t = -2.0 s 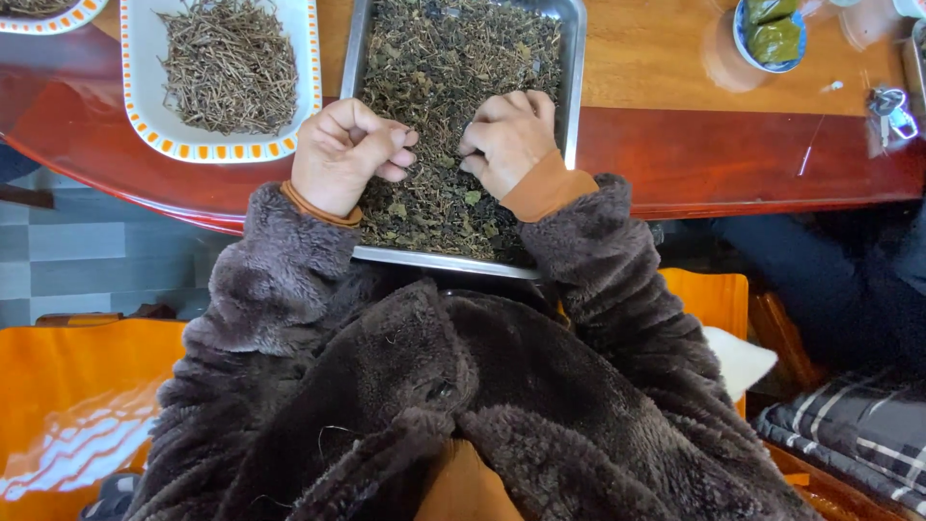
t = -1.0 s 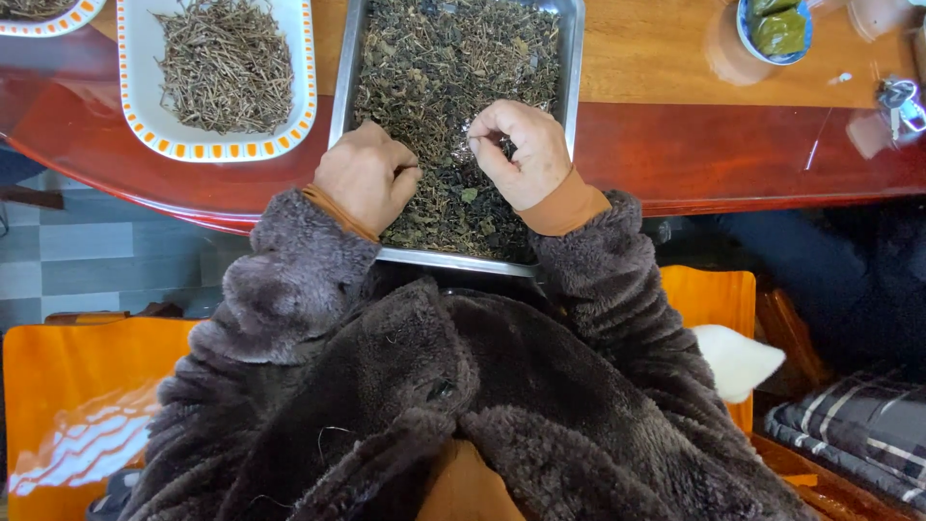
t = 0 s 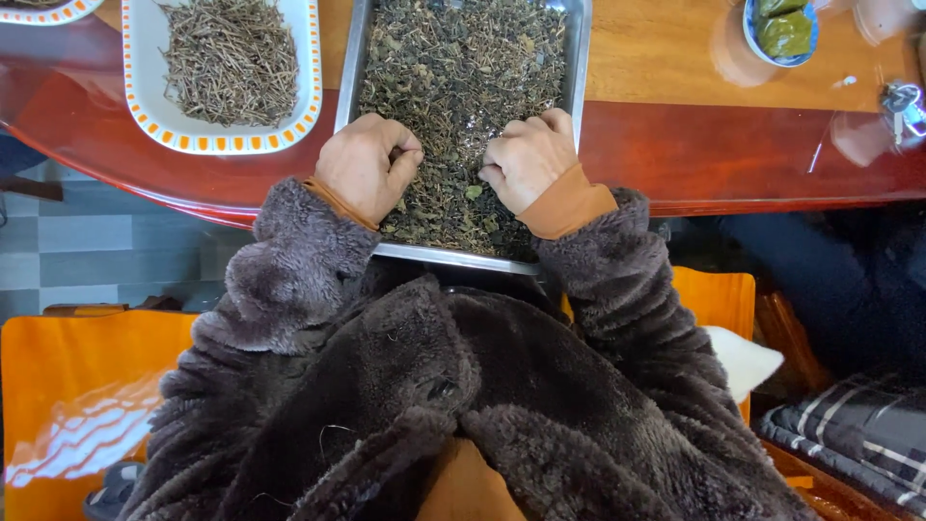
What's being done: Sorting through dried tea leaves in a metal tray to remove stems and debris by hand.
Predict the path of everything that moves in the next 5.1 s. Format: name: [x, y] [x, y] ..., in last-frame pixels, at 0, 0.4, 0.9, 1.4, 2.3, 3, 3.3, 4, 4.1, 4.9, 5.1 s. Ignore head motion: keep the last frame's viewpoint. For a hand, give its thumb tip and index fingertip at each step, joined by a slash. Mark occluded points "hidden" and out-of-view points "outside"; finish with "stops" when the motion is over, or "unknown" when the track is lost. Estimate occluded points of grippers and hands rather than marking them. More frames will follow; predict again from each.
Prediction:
left hand: [412, 153]/[411, 152] [414, 150]/[412, 150] [424, 151]/[427, 150] [424, 162]/[426, 159] [234, 95]/[242, 73] [342, 179]/[345, 171] [397, 153]/[396, 146] [415, 154]/[411, 143] [416, 149]/[408, 145] [399, 128]/[396, 136] [404, 128]/[406, 131]
right hand: [485, 165]/[493, 172] [485, 162]/[495, 164] [471, 141]/[470, 152] [471, 145]/[464, 154] [432, 87]/[413, 70] [526, 127]/[535, 81] [512, 138]/[515, 109] [498, 143]/[493, 130] [480, 138]/[474, 145] [453, 133]/[454, 146] [462, 146]/[465, 141]

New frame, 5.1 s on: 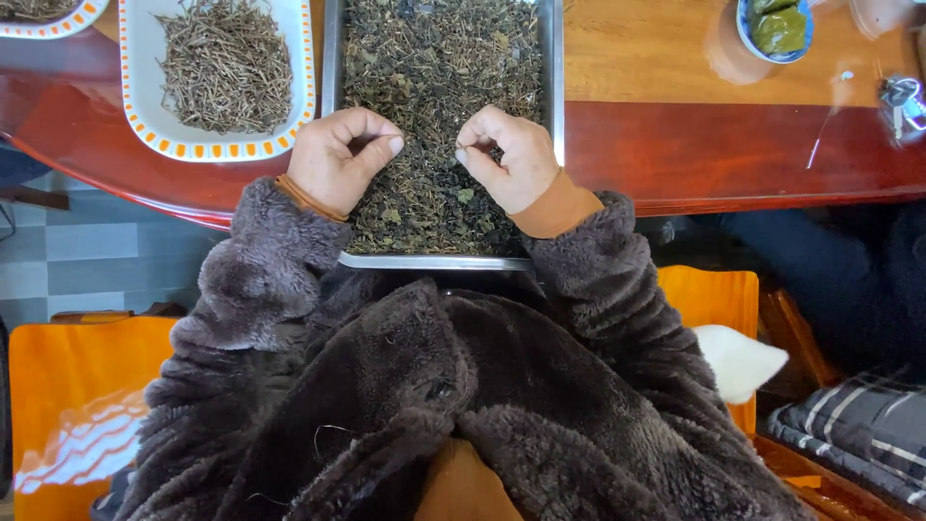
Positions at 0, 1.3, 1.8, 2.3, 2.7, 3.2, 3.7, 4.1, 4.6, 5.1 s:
left hand: [399, 133]/[401, 136] [381, 146]/[393, 139] [415, 190]/[422, 176] [432, 189]/[430, 184] [383, 165]/[384, 155] [418, 200]/[411, 195] [415, 172]/[410, 172] [406, 149]/[397, 159] [426, 174]/[422, 167] [432, 181]/[434, 178]
right hand: [457, 149]/[460, 144] [434, 198]/[439, 193] [439, 176]/[438, 184] [445, 166]/[450, 189] [455, 165]/[456, 173] [450, 177]/[452, 175] [447, 185]/[447, 186] [426, 196]/[431, 195] [444, 182]/[431, 147] [433, 187]/[425, 141]

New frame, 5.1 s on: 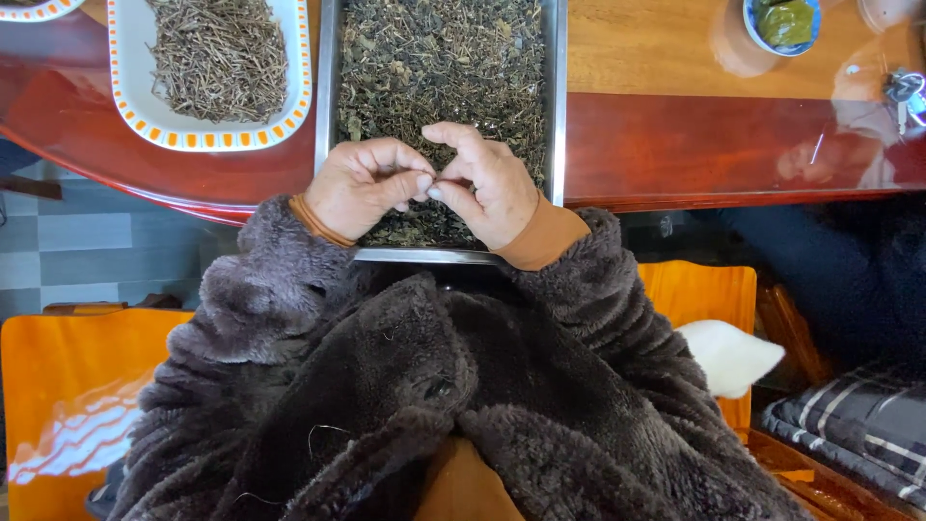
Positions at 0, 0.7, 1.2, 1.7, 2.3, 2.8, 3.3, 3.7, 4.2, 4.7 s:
left hand: [432, 176]/[433, 173] [266, 68]/[242, 29] [422, 154]/[424, 149] [425, 150]/[429, 144] [399, 162]/[400, 150] [418, 166]/[417, 145] [414, 157]/[410, 156] [414, 163]/[407, 158] [428, 158]/[431, 154] [439, 152]/[434, 154]
right hand: [433, 181]/[425, 134] [493, 161]/[500, 162] [479, 158]/[478, 162] [483, 151]/[477, 155] [463, 178]/[471, 175] [461, 154]/[457, 159] [453, 172]/[448, 166] [452, 159]/[452, 155] [453, 149]/[450, 145] [444, 155]/[442, 150]

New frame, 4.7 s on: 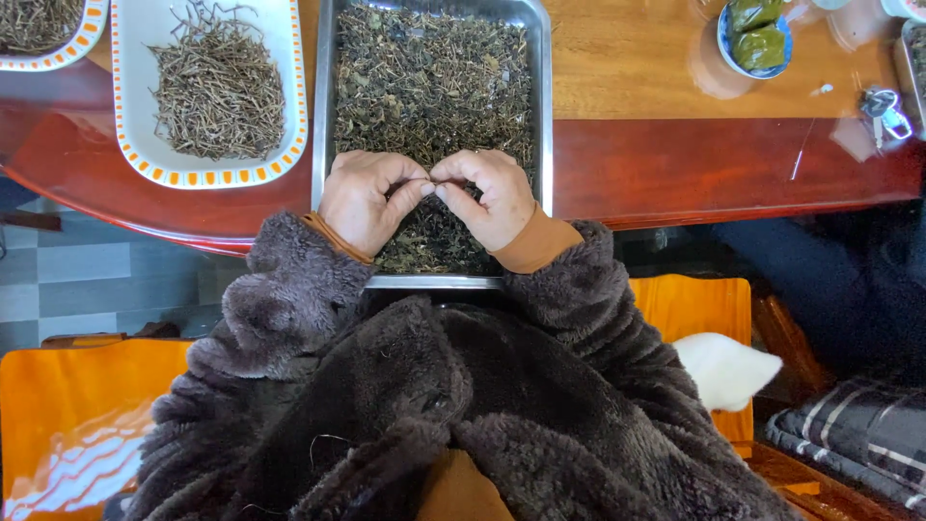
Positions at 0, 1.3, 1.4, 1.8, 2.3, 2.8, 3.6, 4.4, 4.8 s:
left hand: [429, 179]/[425, 181] [401, 164]/[403, 172] [391, 168]/[390, 175] [377, 170]/[377, 177] [369, 159]/[358, 171] [378, 156]/[383, 148] [383, 153]/[386, 158] [409, 150]/[408, 158] [416, 174]/[418, 168]
right hand: [434, 182]/[432, 177] [443, 174]/[439, 175] [455, 162]/[445, 169] [461, 173]/[461, 171] [424, 194]/[415, 183] [436, 171]/[435, 169] [455, 161]/[458, 166] [457, 160]/[460, 161] [448, 171]/[448, 171]

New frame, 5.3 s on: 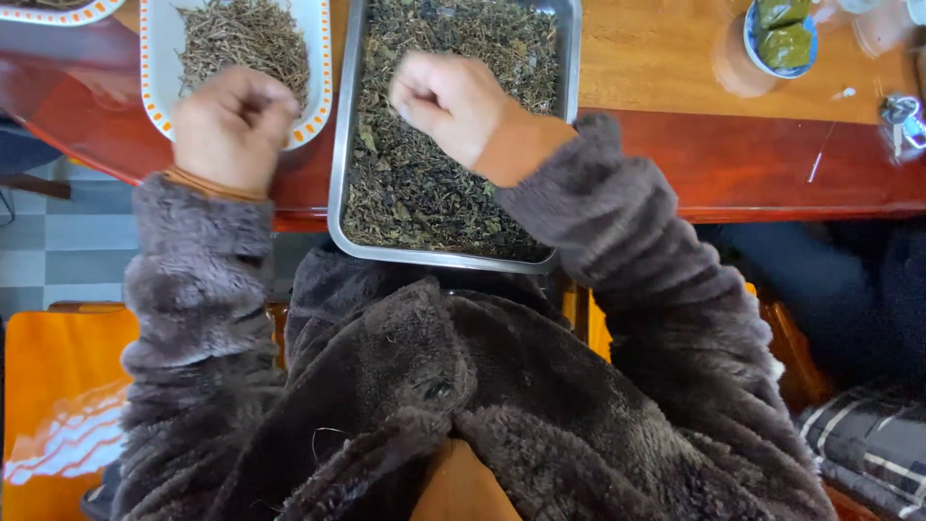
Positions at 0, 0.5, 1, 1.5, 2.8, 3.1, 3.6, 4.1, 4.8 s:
thin dried tea stem: hidden hidden hidden hidden [452, 130] [450, 139] [458, 149] [465, 179] hidden
left hand: [286, 101]/[290, 105] [232, 83]/[215, 39] [412, 120]/[416, 118] [426, 117]/[416, 117] [423, 129]/[419, 135] [434, 137]/[431, 139] [460, 158]/[458, 150] [465, 184]/[457, 186] [467, 190]/[465, 185]
right hand: [408, 97]/[416, 116] [335, 40]/[328, 44] [452, 135]/[469, 139] [466, 137]/[464, 141] [477, 135]/[470, 116] [460, 146]/[451, 132] [456, 156]/[458, 155] [465, 180]/[481, 173] [469, 185]/[474, 185]

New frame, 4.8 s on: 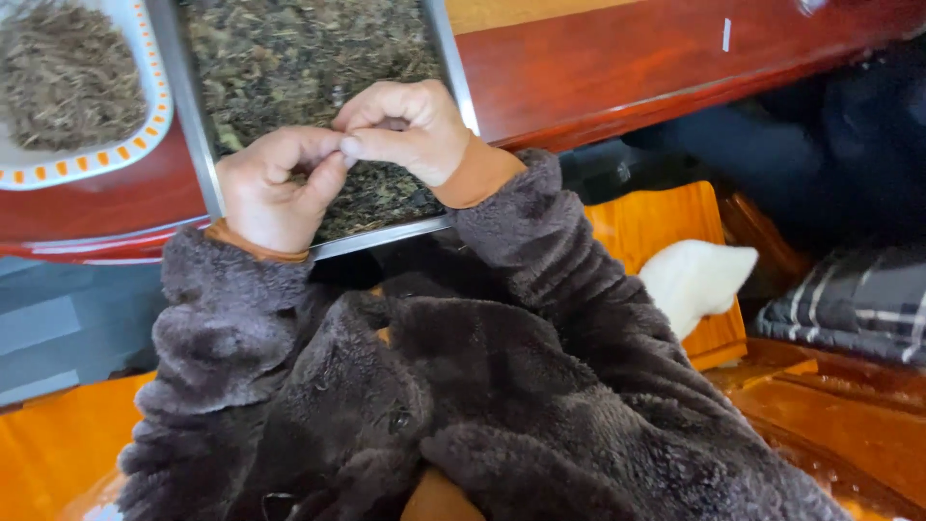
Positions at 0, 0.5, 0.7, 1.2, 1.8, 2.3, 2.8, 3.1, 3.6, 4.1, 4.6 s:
left hand: [345, 150]/[341, 145] [320, 137]/[317, 130] [118, 113]/[124, 107] [232, 122]/[224, 98] [316, 153]/[311, 126] [318, 155]/[310, 131] [318, 155]/[311, 131] [316, 155]/[310, 134] [332, 150]/[328, 146] [288, 141]/[280, 153] [302, 132]/[299, 149]
right hand: [343, 143]/[353, 144] [366, 136]/[366, 129] [417, 92]/[416, 87] [411, 96]/[408, 109] [395, 100]/[405, 106] [402, 107]/[409, 117] [398, 128]/[392, 113] [391, 119]/[392, 122] [339, 152]/[349, 154] [413, 99]/[399, 103] [392, 111]/[400, 124]

